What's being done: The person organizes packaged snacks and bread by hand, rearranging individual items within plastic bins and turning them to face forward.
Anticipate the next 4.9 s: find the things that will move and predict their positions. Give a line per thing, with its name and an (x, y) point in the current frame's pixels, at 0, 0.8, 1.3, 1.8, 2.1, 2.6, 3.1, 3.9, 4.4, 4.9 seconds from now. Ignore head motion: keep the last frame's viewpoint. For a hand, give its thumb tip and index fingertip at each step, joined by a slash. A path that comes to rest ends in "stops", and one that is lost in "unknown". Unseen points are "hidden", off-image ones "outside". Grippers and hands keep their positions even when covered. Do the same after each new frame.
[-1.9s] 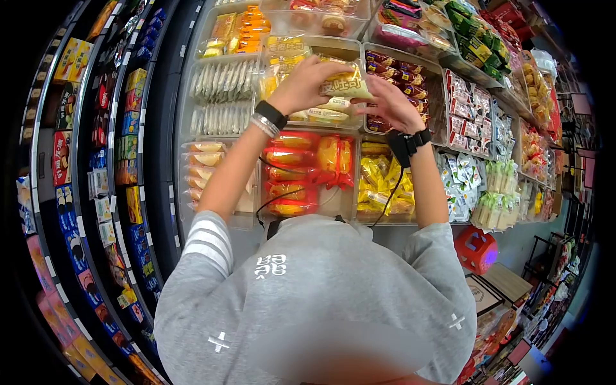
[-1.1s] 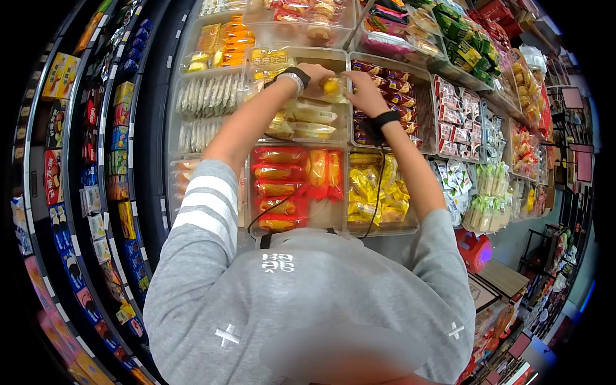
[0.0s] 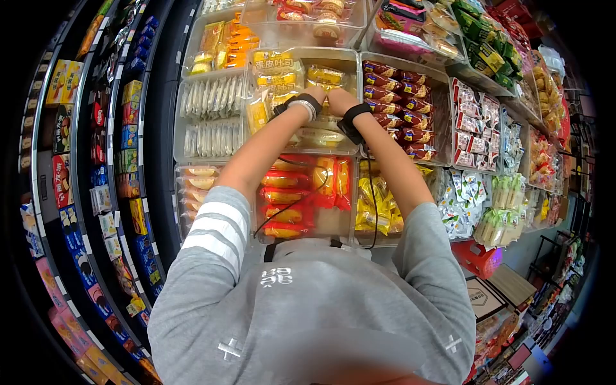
yellow toast bread packet: hidden hidden hidden (324, 113) (331, 101) (324, 109) (321, 110) (319, 105) stops
yellow toast bread packet: hidden hidden hidden hidden hidden hidden hidden (314, 134) (325, 131) (301, 134)
left hand: (322, 96)/(319, 94) (301, 101)/(304, 97) (302, 122)/(305, 119) (291, 130)/(290, 132) (334, 132)/(325, 108) (315, 119)/(309, 106) (313, 108)/(310, 107) (288, 112)/(295, 108) (252, 166)/(259, 161) (296, 154)/(319, 137)
right hand: (328, 104)/(330, 101) (330, 116)/(327, 107) (321, 123)/(321, 110) (322, 105)/(328, 96) (353, 99)/(351, 97) (334, 112)/(331, 103) (330, 112)/(330, 110) (331, 140)/(335, 134) (335, 131)/(337, 120) (350, 147)/(339, 131)

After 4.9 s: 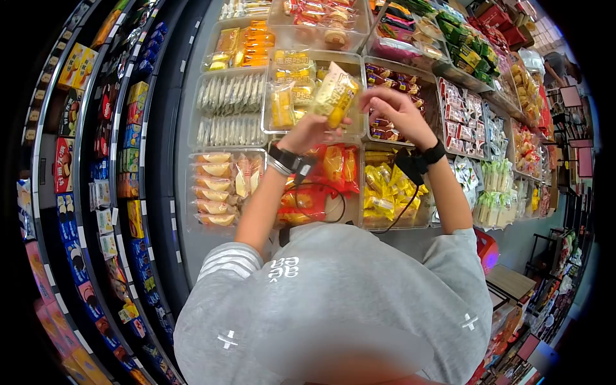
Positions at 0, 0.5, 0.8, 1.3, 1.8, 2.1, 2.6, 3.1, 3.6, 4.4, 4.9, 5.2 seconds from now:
yellow toast bread packet: (334, 94) (344, 98) (346, 86) (330, 113) (335, 122) (333, 121) stops
yellow toast bread packet: (282, 106) (282, 106) (282, 106) (282, 106) (282, 106) (282, 106) (280, 97) (269, 103) (330, 94) (327, 67) (338, 71) (336, 71)
left hand: (326, 115)/(342, 107) (344, 107)/(343, 92) (342, 91)/(337, 81) (318, 112)/(316, 108) (323, 115)/(322, 114) (325, 121)/(324, 119) (299, 98)/(289, 91) (267, 99)/(258, 92) (316, 90)/(314, 79) (317, 63)/(315, 59) (289, 102)/(291, 84) (290, 98)/(291, 81)
right hand: (373, 101)/(362, 94) (363, 95)/(360, 76) (356, 96)/(355, 81) (341, 115)/(337, 105) (345, 126)/(345, 123) (343, 121)/(346, 121) (332, 112)/(323, 103) (315, 110)/(312, 105) (347, 98)/(345, 85) (326, 77)/(324, 68) (317, 79)/(318, 69) (313, 95)/(317, 83)

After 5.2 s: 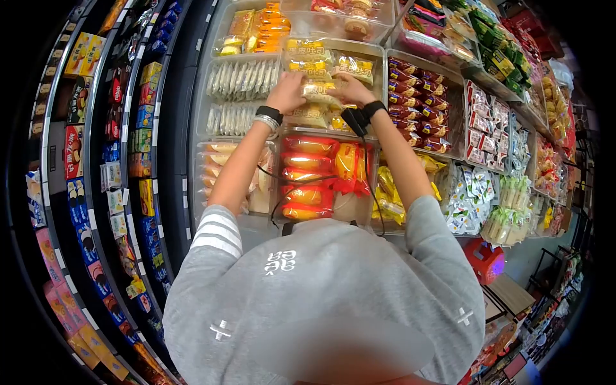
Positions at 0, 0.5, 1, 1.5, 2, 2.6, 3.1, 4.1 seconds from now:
yellow toast bread packet: (321, 91) (356, 86) (347, 85) (353, 83) stops
yellow toast bread packet: (309, 65) (309, 65) (313, 70) (315, 73) (301, 72) (373, 60) (396, 84) (340, 103)
yellow toast bread packet: (307, 48) (307, 48) (307, 48) (307, 48) (307, 48) (312, 54) (313, 50) (258, 111)
left hand: (303, 92)/(304, 74) (348, 78)/(352, 72) (297, 77)/(304, 60) (296, 76)/(304, 59) (307, 94)/(306, 83) (300, 51)/(306, 37) (304, 55)/(298, 39) (268, 119)/(258, 104)
right hand: (327, 90)/(333, 76) (368, 86)/(363, 80) (352, 98)/(345, 87) (318, 117)/(309, 110) (319, 74)/(308, 61) (373, 72)/(383, 55) (396, 97)/(408, 76) (338, 107)/(338, 92)

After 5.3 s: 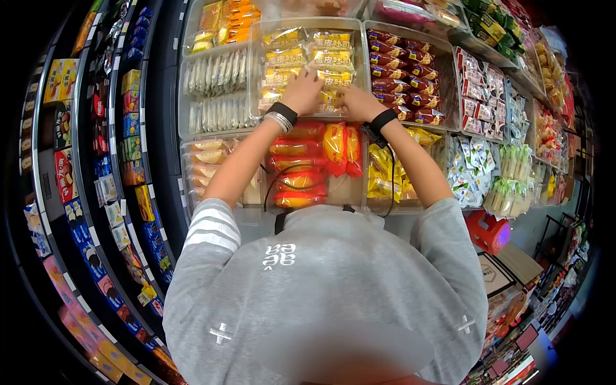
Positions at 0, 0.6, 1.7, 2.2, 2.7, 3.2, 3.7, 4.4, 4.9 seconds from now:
left hand: (321, 95)/(325, 86) (305, 86)/(312, 73) (278, 53)/(279, 21) (312, 112)/(331, 110) (324, 157)/(328, 145) (390, 201)/(387, 197) (444, 223)/(445, 218) unknown
right hand: (343, 104)/(337, 103) (336, 87)/(326, 74) (320, 72)/(325, 30) (343, 146)/(338, 123) (425, 227)/(423, 228) (463, 220)/(460, 226) (463, 213)/(462, 218) (463, 228)/(464, 229) (469, 234)/(468, 238)

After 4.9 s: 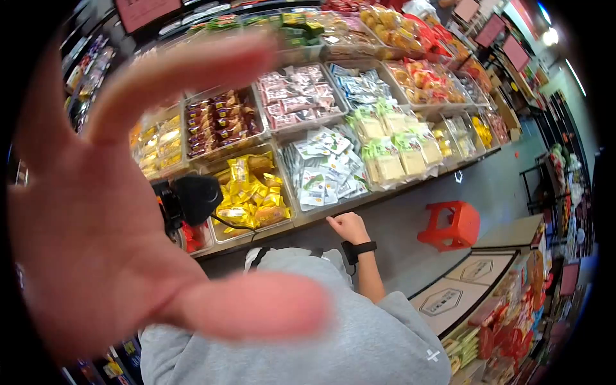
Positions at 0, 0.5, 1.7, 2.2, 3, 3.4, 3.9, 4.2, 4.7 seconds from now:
bright yellow wrapped cake: (271, 216) (271, 216) (285, 161) (318, 145) (305, 136) stops
bright yellow wrapped cake: hidden hidden hidden hidden hidden (244, 178) (242, 203) (266, 146) (287, 129)
left hand: (223, 188)/(239, 110) (208, 224)/(207, 224) (226, 202)/(224, 188) (216, 191)/(215, 181) (233, 210)/(233, 197) (239, 184)/(242, 190) (241, 222)/(236, 209) (252, 217)/(238, 208) (239, 214)/(227, 214)
right hand: (329, 216)/(339, 223) (351, 234)/(355, 241) (291, 166)/(284, 160) (330, 148)/(340, 141) (315, 151)/(326, 137) (271, 173)/(270, 162) (266, 211)/(258, 195) (286, 149)/(286, 142) (295, 162)/(296, 163)

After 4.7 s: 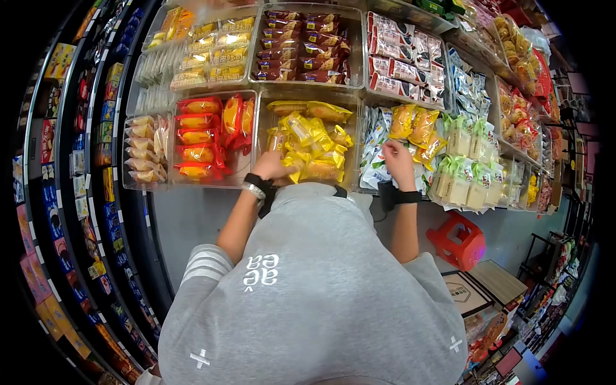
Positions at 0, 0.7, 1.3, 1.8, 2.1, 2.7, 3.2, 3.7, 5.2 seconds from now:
bright yellow wrapped cake: (294, 166) (396, 127) (389, 119) stops
bright yellow wrapped cake: (298, 129) (298, 129) (309, 134) (381, 150) (388, 151) stops
bright yellow wrapped cake: hidden hidden hidden (318, 135) (318, 135) (318, 136) (319, 137) (439, 131) (437, 129)
bright yellow wrapped cake: hidden hidden hidden hidden (289, 131) (289, 131) (290, 130) (291, 129) (414, 139)
left hand: (295, 168)/(279, 159) (300, 140)/(292, 140) (308, 142)/(297, 130) (280, 147)/(276, 142) (287, 150)/(275, 142) (294, 149)/(269, 141) (321, 153)/(313, 133) (298, 134)/(281, 130) (292, 168)/(290, 160)
right hand: (384, 144)/(384, 144) (402, 151)/(389, 123) (388, 136)/(387, 110) (386, 161)/(401, 149) (398, 164)/(414, 152) (328, 155)/(327, 152) (333, 152)/(332, 140) (438, 143)/(461, 138) (375, 162)/(375, 154)

